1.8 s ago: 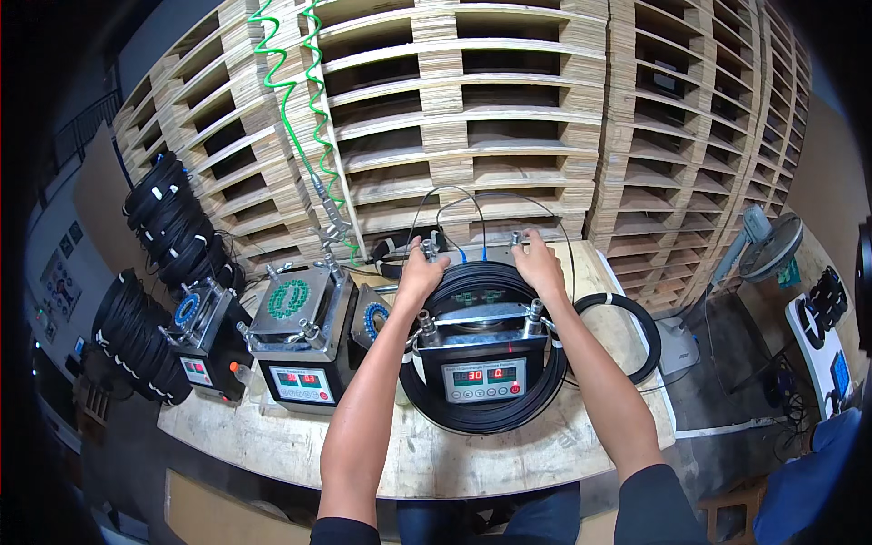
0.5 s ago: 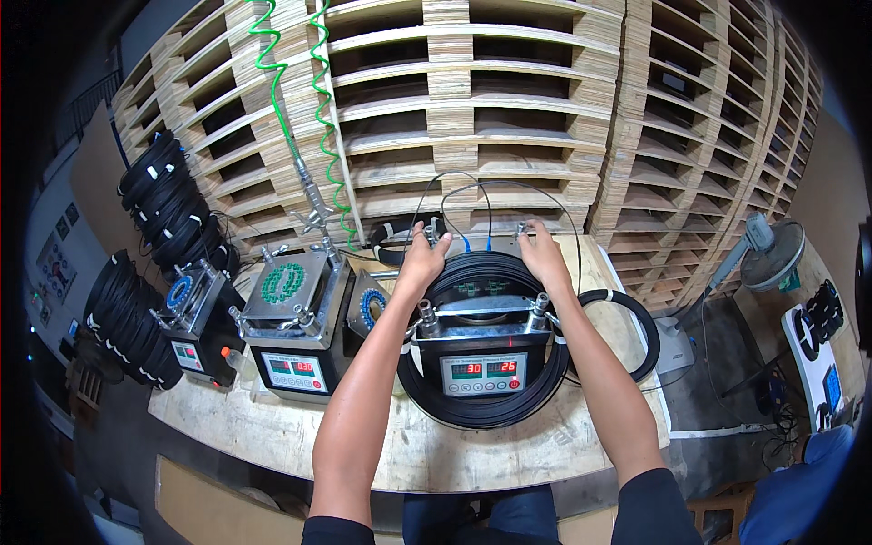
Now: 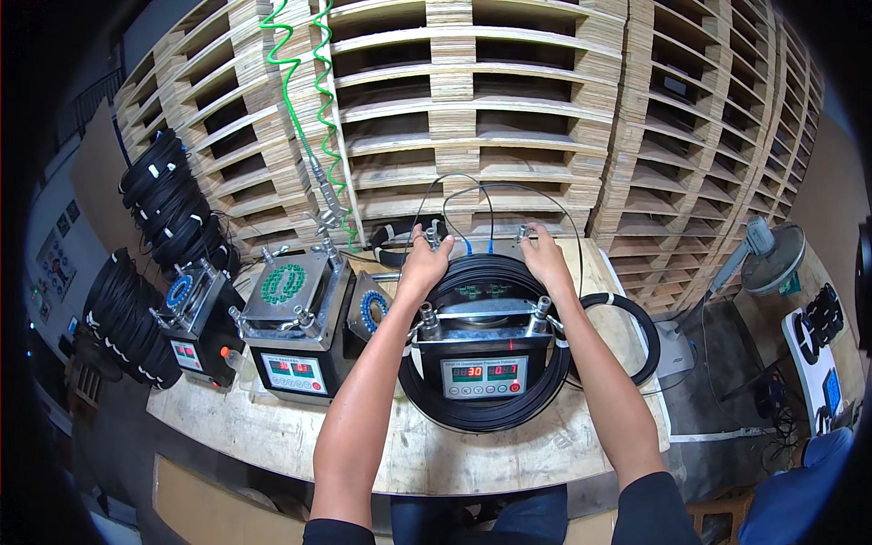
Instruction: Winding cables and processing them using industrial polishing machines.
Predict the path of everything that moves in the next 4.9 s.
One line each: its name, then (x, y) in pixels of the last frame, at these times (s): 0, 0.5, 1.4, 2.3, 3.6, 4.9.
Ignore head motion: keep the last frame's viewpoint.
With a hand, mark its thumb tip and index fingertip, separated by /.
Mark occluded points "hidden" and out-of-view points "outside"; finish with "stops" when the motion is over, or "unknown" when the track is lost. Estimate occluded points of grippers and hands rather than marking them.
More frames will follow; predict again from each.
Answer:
right hand: (521, 237)/(529, 224) (522, 240)/(535, 227) (524, 237)/(530, 221) (520, 237)/(530, 220) (521, 238)/(530, 225) (574, 195)/(566, 207)

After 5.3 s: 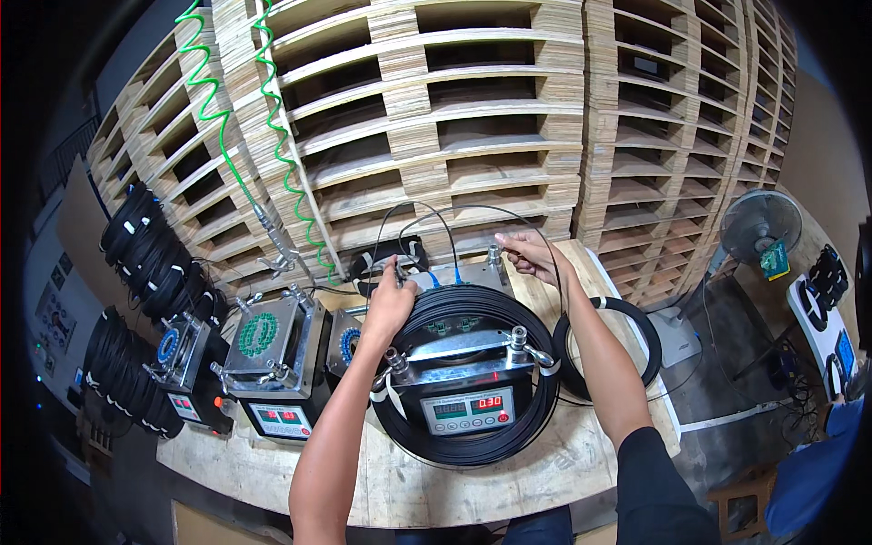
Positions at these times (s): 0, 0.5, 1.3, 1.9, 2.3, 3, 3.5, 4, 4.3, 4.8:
left hand: (412, 283)/(392, 255) (415, 281)/(397, 255) (415, 281)/(392, 254) (413, 279)/(394, 250) (399, 251)/(403, 250) (405, 247)/(411, 255) (388, 245)/(425, 259) (397, 377)/(389, 368) (405, 371)/(399, 368) (421, 376)/(389, 342)
right hand: (502, 238)/(515, 250) (503, 234)/(503, 238) (480, 252)/(502, 247) (509, 236)/(500, 231) (506, 250)/(505, 244) (495, 268)/(494, 248) (492, 270)/(495, 247) (493, 264)/(496, 242) (494, 265)/(496, 246) (521, 274)/(527, 265)

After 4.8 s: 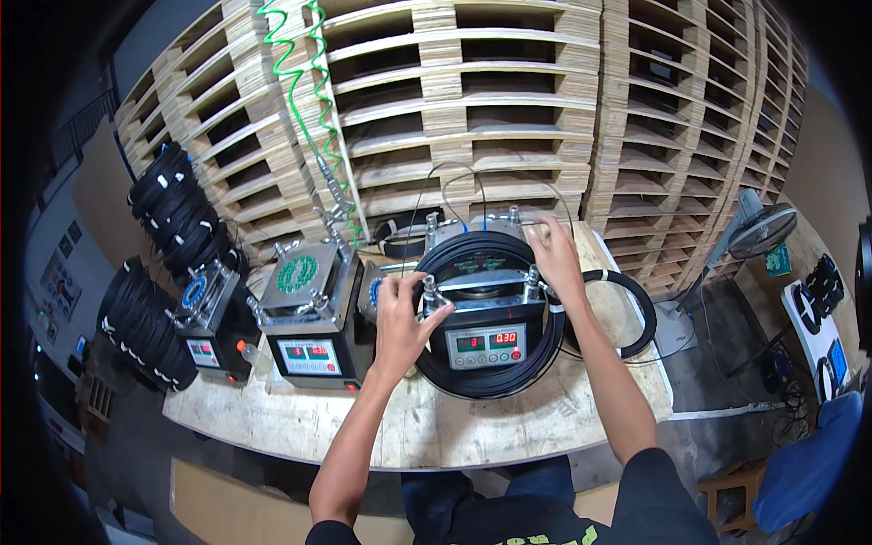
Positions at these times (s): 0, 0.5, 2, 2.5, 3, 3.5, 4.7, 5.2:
large black cable coil with blue connectors: (486, 315) (486, 315) (487, 320) (486, 316) (483, 312) (487, 313) (490, 334) (489, 469)
left hand: (449, 307)/(425, 276) (456, 306)/(419, 263) (470, 240)/(468, 234) (474, 230)/(468, 227) (376, 244)/(383, 216) (389, 361)/(394, 331) (407, 366)/(381, 324) (426, 483)/(405, 448)
right hand: (536, 230)/(541, 226) (552, 295)/(556, 291) (487, 228)/(489, 221) (498, 222)/(502, 220) (566, 224)/(564, 220) (582, 297)/(574, 289) (578, 317)/(590, 279) (547, 439)/(554, 415)

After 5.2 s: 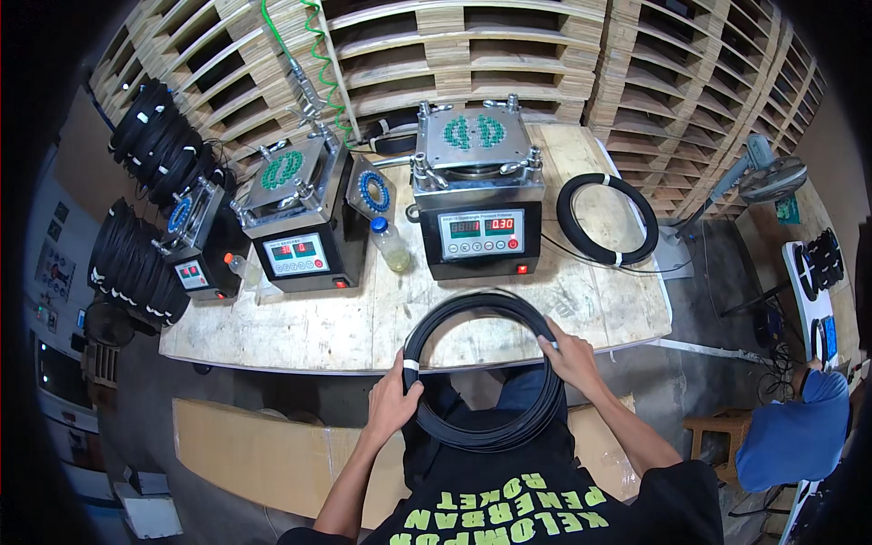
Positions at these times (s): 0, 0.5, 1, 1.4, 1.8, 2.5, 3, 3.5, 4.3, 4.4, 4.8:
large black cable coil with blue connectors: (482, 372) (480, 349) stops
square metal polishing fixture plate with green holders: (474, 135) (474, 135) (474, 135) (476, 135) (444, 81) (424, 86) stops
metal spray gun on green coiled hose: (309, 98) (309, 98) (309, 98) (309, 98) (309, 98) (309, 98) (309, 98) (305, 87) (481, 25) (504, 46) (500, 88)
left hand: (417, 387)/(395, 350) (422, 349)/(396, 328) (398, 161)/(405, 166) (444, 149)/(423, 131) (419, 131)/(417, 120) (412, 133)/(410, 141) (379, 139)/(392, 128) (317, 67)/(319, 61) (453, 38)/(467, 39) (427, 62)/(438, 57) (412, 140)/(403, 113)
right hand: (542, 341)/(549, 315) (538, 315)/(546, 297) (546, 142)/(539, 149) (508, 120)/(514, 131) (476, 53)/(479, 66) (480, 78)/(483, 82) (521, 127)/(516, 121) (520, 128)/(511, 120) (479, 92)/(451, 82) (503, 101)/(476, 85) (493, 127)/(481, 112)

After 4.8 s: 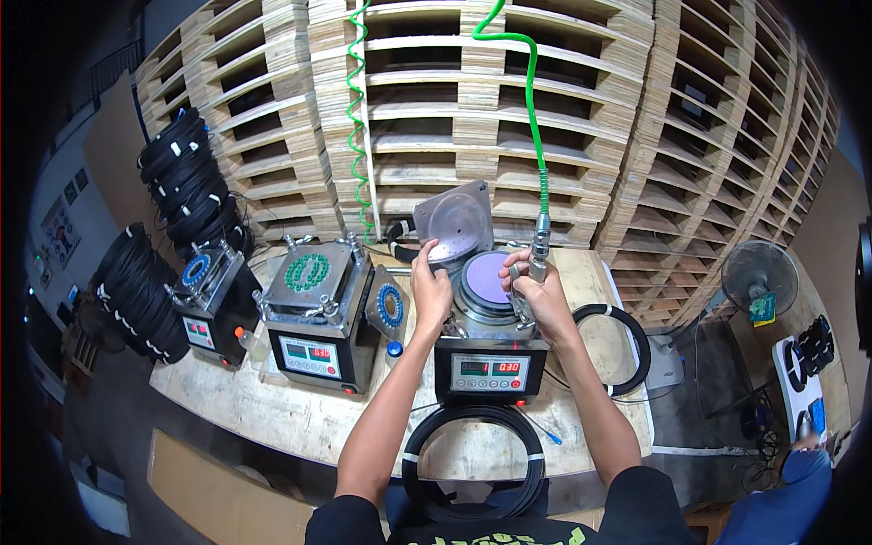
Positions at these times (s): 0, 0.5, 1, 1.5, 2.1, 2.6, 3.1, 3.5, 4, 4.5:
round purple polishing pad: (492, 278) (492, 278) (492, 278) (492, 278) (504, 277) (502, 265) (476, 244) (474, 246) (498, 278) (504, 279)
metal spray gun on green coiled hose: (534, 264) (531, 267) (466, 265) (513, 233) (581, 252) (588, 265) (577, 258) (551, 254) (588, 226) (585, 231)
left hand: (439, 272)/(434, 243) (438, 278)/(423, 230) (439, 279)/(406, 244) (438, 275)/(422, 239) (493, 305)/(503, 283) (501, 293)/(516, 284) (467, 265)/(462, 232) (463, 265)/(455, 231) (489, 302)/(505, 284) (496, 288)/(503, 279)
right hand: (517, 282)/(508, 266) (521, 283)/(517, 267) (466, 269)/(465, 253) (507, 234)/(506, 221) (566, 260)/(561, 244) (565, 277)/(561, 260) (553, 273)/(549, 256) (521, 267)/(519, 252) (566, 230)/(562, 211) (558, 237)/(544, 220)

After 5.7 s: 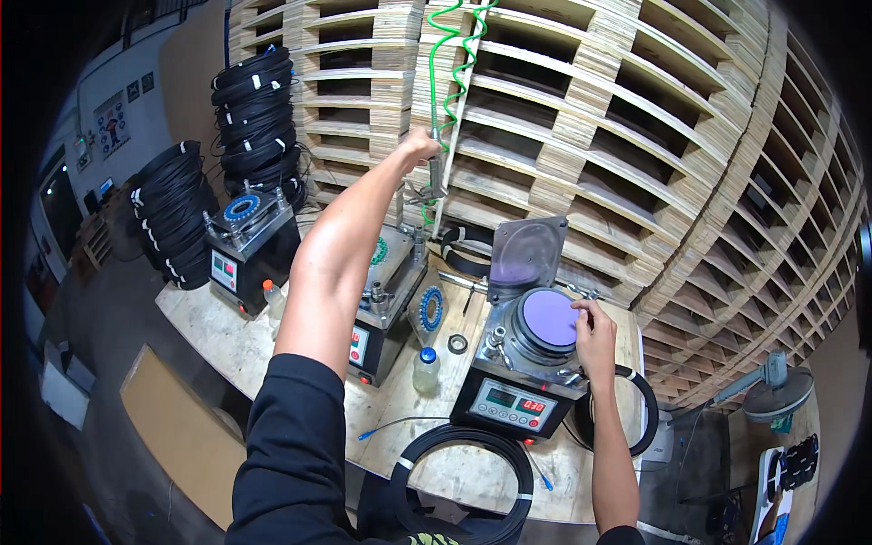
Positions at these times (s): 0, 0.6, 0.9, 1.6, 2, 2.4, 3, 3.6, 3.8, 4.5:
clear plastic bottle with blue cap: (426, 372) (426, 372) (437, 341) (618, 312) (587, 325) (564, 289) (560, 302) (604, 296) (578, 298) (429, 356)
left hand: (446, 148)/(444, 146) (437, 360)/(435, 311) (445, 343)/(432, 313) (540, 266)/(533, 251) (505, 288)/(504, 262) (503, 299)/(504, 263) (504, 298)/(504, 261) (535, 282)/(531, 252) (571, 300)/(564, 257) (438, 357)/(420, 334)
right hand: (584, 311)/(578, 306) (582, 307)/(576, 301) (578, 314)/(573, 306) (601, 335)/(621, 290) (590, 333)/(587, 311) (573, 302)/(565, 281) (570, 314)/(567, 298) (593, 299)/(606, 266) (571, 306)/(583, 270) (588, 313)/(581, 301)

